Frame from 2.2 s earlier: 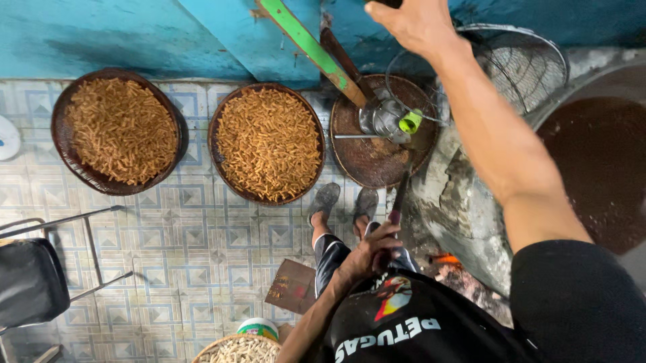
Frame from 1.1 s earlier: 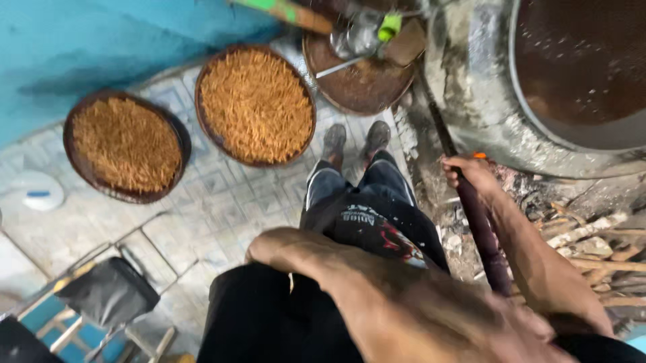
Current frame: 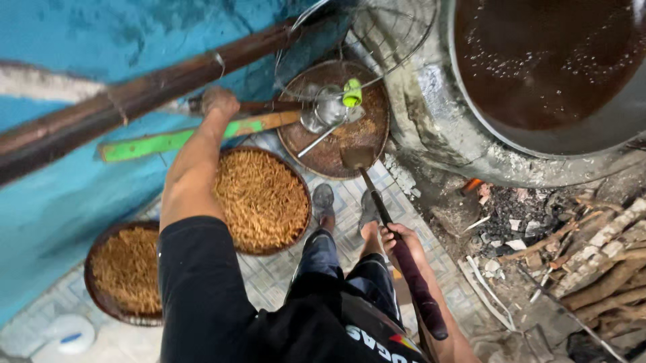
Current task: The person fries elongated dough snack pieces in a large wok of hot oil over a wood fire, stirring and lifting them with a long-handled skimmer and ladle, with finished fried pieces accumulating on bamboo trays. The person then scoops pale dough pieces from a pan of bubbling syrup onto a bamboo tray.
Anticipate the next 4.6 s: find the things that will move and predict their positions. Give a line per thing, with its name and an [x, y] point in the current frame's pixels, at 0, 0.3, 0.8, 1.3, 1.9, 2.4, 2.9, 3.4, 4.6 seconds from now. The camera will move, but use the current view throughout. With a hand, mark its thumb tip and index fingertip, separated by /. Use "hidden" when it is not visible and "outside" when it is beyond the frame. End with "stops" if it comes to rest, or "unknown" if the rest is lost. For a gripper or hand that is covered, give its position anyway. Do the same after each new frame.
metal spatula with purple handle: [391, 229] [388, 222] [389, 219] [386, 189] [262, 135] [230, 124] [235, 132] [235, 132] [292, 187]
small mesh strainer with dark brown handle: [275, 106] [280, 103] [284, 113] [299, 158] [266, 206] [269, 215] [292, 196] [330, 191] [310, 171]
left hand: [231, 110]/[231, 108] [231, 110]/[232, 107] [254, 119]/[257, 112] [288, 192]/[280, 193] [254, 257]/[246, 252] [254, 261]/[246, 255] [260, 248]/[255, 241] [320, 244]/[310, 239] [255, 232]/[250, 220]
right hand: [392, 225]/[385, 229] [390, 220]/[384, 223] [388, 215]/[384, 219] [391, 181]/[371, 185] [249, 123]/[245, 125] [215, 112]/[210, 116] [220, 157]/[219, 157] [319, 216]/[317, 218] [287, 186]/[285, 189]

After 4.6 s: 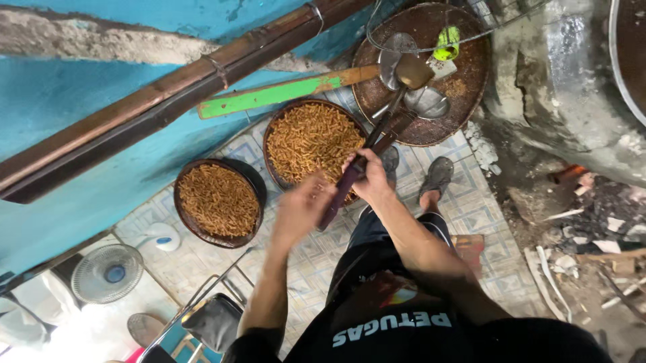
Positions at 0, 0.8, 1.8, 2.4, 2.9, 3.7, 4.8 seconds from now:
metal spatula with purple handle: [366, 151] [390, 178] [370, 206] [341, 141] [332, 89] [320, 92] [319, 90]
small mesh strainer with dark brown handle: [390, 137] [393, 170] [390, 175] [354, 120] [343, 73] [347, 83] [345, 82]
skimmer with long green wooden handle: [315, 86] [315, 86] [446, 146] [500, 239] [490, 230] [485, 230] outside
left hand: [328, 195]/[322, 181] [389, 219]/[393, 213] [377, 227]/[378, 230] [341, 162]/[340, 160] [320, 95]/[320, 85] [310, 106]/[313, 84] [341, 235]/[336, 230]
right hand: [360, 149]/[358, 152] [354, 131]/[348, 151] [438, 140]/[421, 142] [498, 271]/[487, 256] [488, 256]/[474, 249] [489, 284]/[485, 266] outside

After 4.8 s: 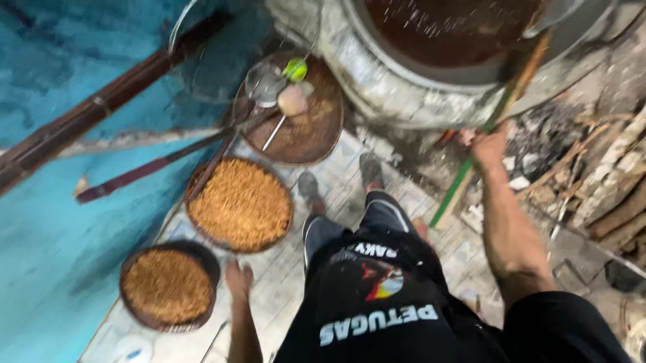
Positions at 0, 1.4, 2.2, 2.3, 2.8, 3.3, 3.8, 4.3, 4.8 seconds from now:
skimmer with long green wooden handle: [498, 116] [417, 87] [474, 147] [478, 135] [506, 133] [498, 150] [554, 132] [494, 182] [355, 222]
left hand: [252, 262]/[247, 259] [323, 281]/[322, 269] [276, 306]/[276, 295] [281, 309]/[279, 296] [338, 290]/[334, 277] [358, 295]/[354, 283] [357, 289]/[353, 279] [368, 300]/[366, 296] [320, 324]/[314, 316]
right hand: [480, 128]/[493, 112] [413, 120]/[412, 104] [455, 187]/[460, 171] [454, 184]/[457, 172] [486, 181]/[485, 179] [487, 186]/[488, 184] [525, 176]/[531, 170] [503, 243]/[505, 237] [383, 246]/[387, 236]

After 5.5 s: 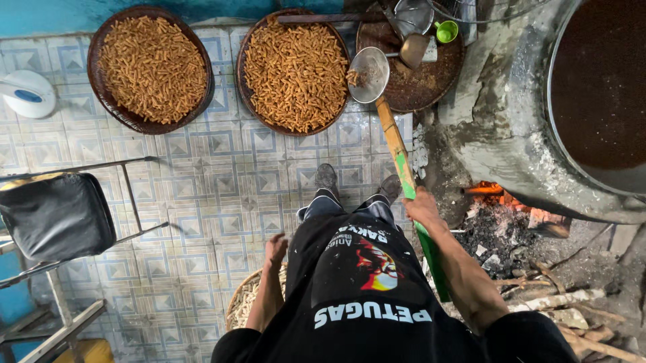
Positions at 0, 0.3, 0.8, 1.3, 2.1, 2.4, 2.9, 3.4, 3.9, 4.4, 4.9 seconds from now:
skimmer with long green wooden handle: [401, 163] [399, 164] [400, 168] [412, 182] [439, 190] [534, 186] outside outside [620, 112] [574, 130] [561, 146]
left hand: [290, 233]/[289, 225] [279, 206]/[278, 196] [284, 228]/[283, 219] [283, 204]/[282, 194] [290, 206]/[292, 199] [316, 177]/[318, 168] [344, 158]/[344, 149] [362, 180]/[361, 171] [358, 168]/[362, 156] [346, 170]/[347, 162] [294, 166]/[297, 156]
right hand: [403, 199]/[413, 198] [400, 200]/[406, 200] [403, 206]/[409, 205] [410, 221]/[415, 222] [424, 234]/[440, 214] [475, 237]/[502, 228] [591, 215]/[616, 216] [612, 171]/[620, 168] [575, 151]/[586, 143] [537, 167]/[543, 159] [522, 180]/[524, 173]

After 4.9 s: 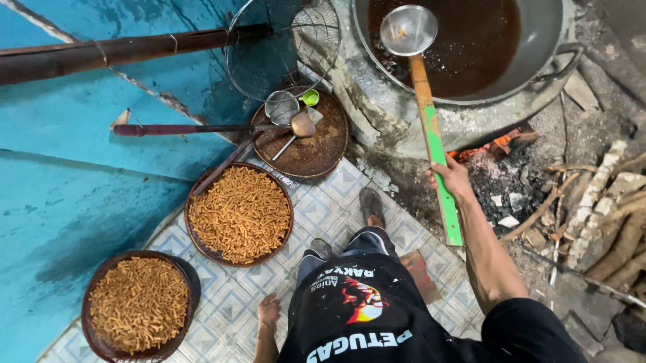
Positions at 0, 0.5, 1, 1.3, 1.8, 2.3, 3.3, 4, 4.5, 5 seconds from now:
skimmer with long green wooden handle: [430, 121] [433, 129] [456, 132] [447, 167] [331, 214] [407, 204] [465, 94] [433, 100] [526, 66] [470, 64]
left hand: [280, 293]/[278, 282] [294, 293]/[294, 283] [303, 285]/[304, 278] [296, 283]/[299, 280] [292, 289]/[292, 281] [301, 306]/[301, 296] [331, 246]/[329, 240] [301, 250]/[297, 239] [318, 255]/[317, 248] [323, 238]/[318, 232]
right hand: [432, 162]/[430, 155] [424, 174]/[426, 168] [443, 181]/[447, 169] [454, 238]/[457, 221] [389, 263]/[375, 241] [432, 284]/[436, 251] [467, 140]/[468, 133] [444, 145]/[440, 132] [509, 106]/[530, 84] [469, 111]/[475, 98]

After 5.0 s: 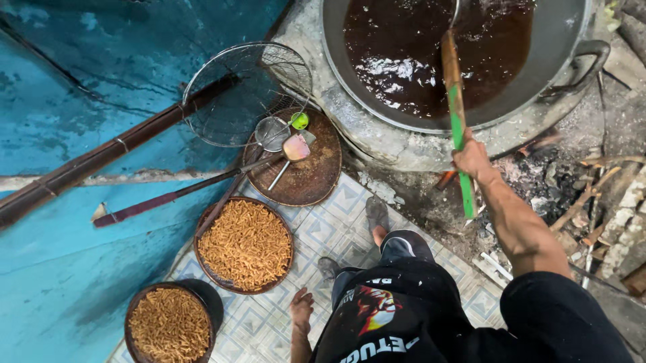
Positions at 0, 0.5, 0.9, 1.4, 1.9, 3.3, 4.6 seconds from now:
skimmer with long green wooden handle: [455, 96] [402, 125] [401, 147] [484, 137] [466, 156] [377, 263] [425, 202]
left hand: [310, 291]/[307, 281] [306, 304]/[305, 293] [295, 322]/[296, 308] [298, 302]/[299, 291] [302, 288]/[300, 276] [308, 339]/[308, 329] [313, 281]/[312, 279]
right hand: [456, 152]/[465, 133] [408, 179]/[409, 161] [411, 195]/[410, 179] [475, 202]/[478, 182] [448, 223]/[453, 222] [420, 344]/[420, 336] [415, 287]/[424, 279]

